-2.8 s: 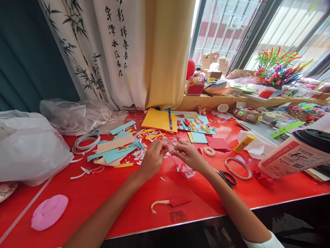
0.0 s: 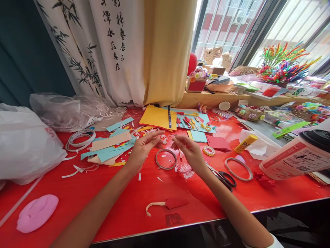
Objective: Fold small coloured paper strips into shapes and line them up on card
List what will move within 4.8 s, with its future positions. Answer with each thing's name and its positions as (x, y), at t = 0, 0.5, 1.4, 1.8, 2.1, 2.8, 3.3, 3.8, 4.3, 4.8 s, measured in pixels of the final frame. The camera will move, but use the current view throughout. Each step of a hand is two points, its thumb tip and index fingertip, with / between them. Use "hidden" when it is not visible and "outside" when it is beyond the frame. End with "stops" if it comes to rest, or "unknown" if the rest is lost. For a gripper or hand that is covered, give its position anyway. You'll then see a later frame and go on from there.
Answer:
left hand: (160, 138)/(165, 133) (168, 147)/(174, 138) (168, 146)/(174, 140) (165, 145)/(171, 135) (165, 149)/(174, 139) (167, 147)/(172, 138) (165, 151)/(175, 140) (159, 139)/(163, 129) (166, 144)/(168, 142) (165, 143)/(166, 145)

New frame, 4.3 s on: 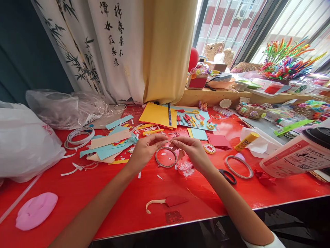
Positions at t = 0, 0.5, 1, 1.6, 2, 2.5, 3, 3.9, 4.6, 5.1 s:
left hand: (166, 142)/(168, 139) (165, 141)/(166, 142) (165, 142)/(168, 138) (166, 145)/(170, 140) (162, 141)/(166, 136) (165, 144)/(169, 140) (162, 141)/(167, 137) (165, 147)/(172, 139) (166, 145)/(168, 143) (151, 132)/(150, 133)

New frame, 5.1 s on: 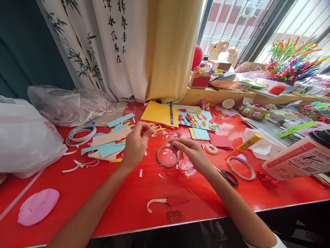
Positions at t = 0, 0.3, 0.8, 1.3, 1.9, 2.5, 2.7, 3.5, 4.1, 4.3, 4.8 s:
small beige folded paper cone: (180, 156) (181, 156) (183, 154) (183, 155) (184, 155) (183, 155) (183, 155) (191, 149) (189, 150) (189, 150) (188, 135)
left hand: (153, 131)/(152, 132) (148, 128)/(147, 128) (143, 132)/(146, 133) (145, 133)/(144, 135) (149, 133)/(146, 137) (151, 135)/(146, 140) (156, 136)/(159, 137) (149, 134)/(145, 139) (144, 133)/(141, 141) (145, 131)/(138, 140) (144, 134)/(141, 138)
right hand: (175, 143)/(168, 142) (178, 140)/(172, 139) (182, 138)/(177, 136) (183, 137)/(177, 136) (182, 137)/(176, 136) (181, 138)/(175, 136) (181, 138)/(174, 137) (189, 136)/(183, 132) (184, 138)/(177, 135) (184, 138)/(177, 136) (188, 135)/(195, 124)

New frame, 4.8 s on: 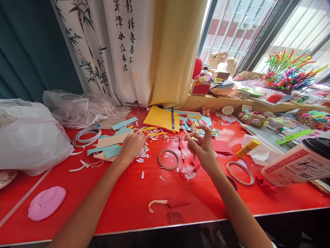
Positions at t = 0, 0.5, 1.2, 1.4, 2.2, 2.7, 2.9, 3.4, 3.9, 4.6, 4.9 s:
thin roll of double-sided tape: (168, 159) (168, 159) (167, 159) (166, 149) (169, 143) (172, 142) (171, 142) (172, 140) stops
left hand: (147, 137)/(144, 141) (145, 136)/(147, 135) (143, 138)/(149, 135) (144, 139)/(146, 140) (150, 138)/(154, 129) (149, 141)/(150, 141) (150, 144)/(153, 140) (149, 141)/(149, 144) (150, 142)/(150, 143) (148, 146)/(156, 144) (152, 150)/(160, 146)
right hand: (189, 138)/(194, 129) (186, 139)/(190, 128) (166, 169)/(165, 168) (171, 154)/(170, 156) (175, 147)/(174, 149) stops

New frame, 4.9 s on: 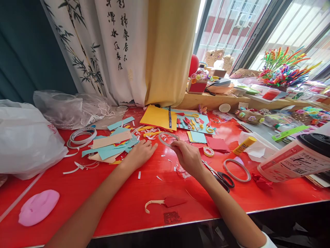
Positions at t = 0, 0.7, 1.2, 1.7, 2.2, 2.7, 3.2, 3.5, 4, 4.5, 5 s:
thin roll of double-sided tape: (169, 139) (168, 140) (167, 141) (172, 134) (166, 132) (156, 134) (158, 141) (162, 143) (158, 146) (147, 145) (138, 133)
black-handled scissors: (218, 176) (218, 176) (218, 176) (218, 176) (218, 176) (218, 176) (218, 176) (218, 176) (218, 176) (221, 178) (169, 120)
left hand: (148, 150)/(157, 145) (155, 146)/(159, 142) (166, 147)/(167, 146) (164, 150)/(169, 143) (164, 145)/(168, 139) (165, 145)/(159, 138) (166, 150)/(160, 140) (163, 149)/(165, 141) (160, 138)/(162, 139) (161, 142)/(158, 144) (150, 134)/(149, 136)
right hand: (173, 148)/(171, 146) (173, 147)/(171, 145) (174, 148)/(168, 141) (176, 152)/(173, 142) (174, 148)/(179, 131) (174, 143)/(172, 140) (171, 146)/(171, 149) (175, 145)/(174, 148) (221, 181)/(219, 178) (227, 183)/(218, 170) (173, 128)/(170, 117)

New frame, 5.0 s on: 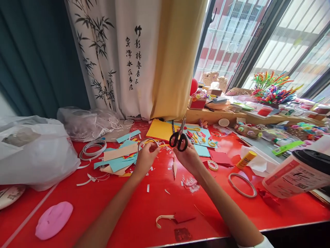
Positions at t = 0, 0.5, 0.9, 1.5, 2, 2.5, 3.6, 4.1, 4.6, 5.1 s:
thin roll of double-sided tape: (148, 147) (154, 153) (154, 152) (153, 147) (152, 146) hidden (165, 168) (166, 151) (163, 154) (165, 159)
black-handled scissors: (180, 136) (185, 154) (174, 161) (173, 162) (173, 161) (189, 150) (175, 160) stops
left hand: (159, 147)/(158, 149) (160, 146)/(161, 146) (159, 146)/(159, 146) (159, 150)/(157, 150) (159, 149)/(157, 150) (155, 146)/(154, 145) (171, 159)/(168, 147) (165, 151)/(163, 150) (164, 153)/(163, 157) (166, 159)/(165, 164)
right hand: (182, 143)/(178, 133) (183, 158)/(174, 146) (169, 167)/(166, 161) (166, 164)/(164, 163) (166, 165)/(168, 167) (181, 149)/(179, 149) (172, 162)/(168, 155) (178, 159)/(172, 148) (175, 160)/(171, 149) (177, 160)/(171, 155)

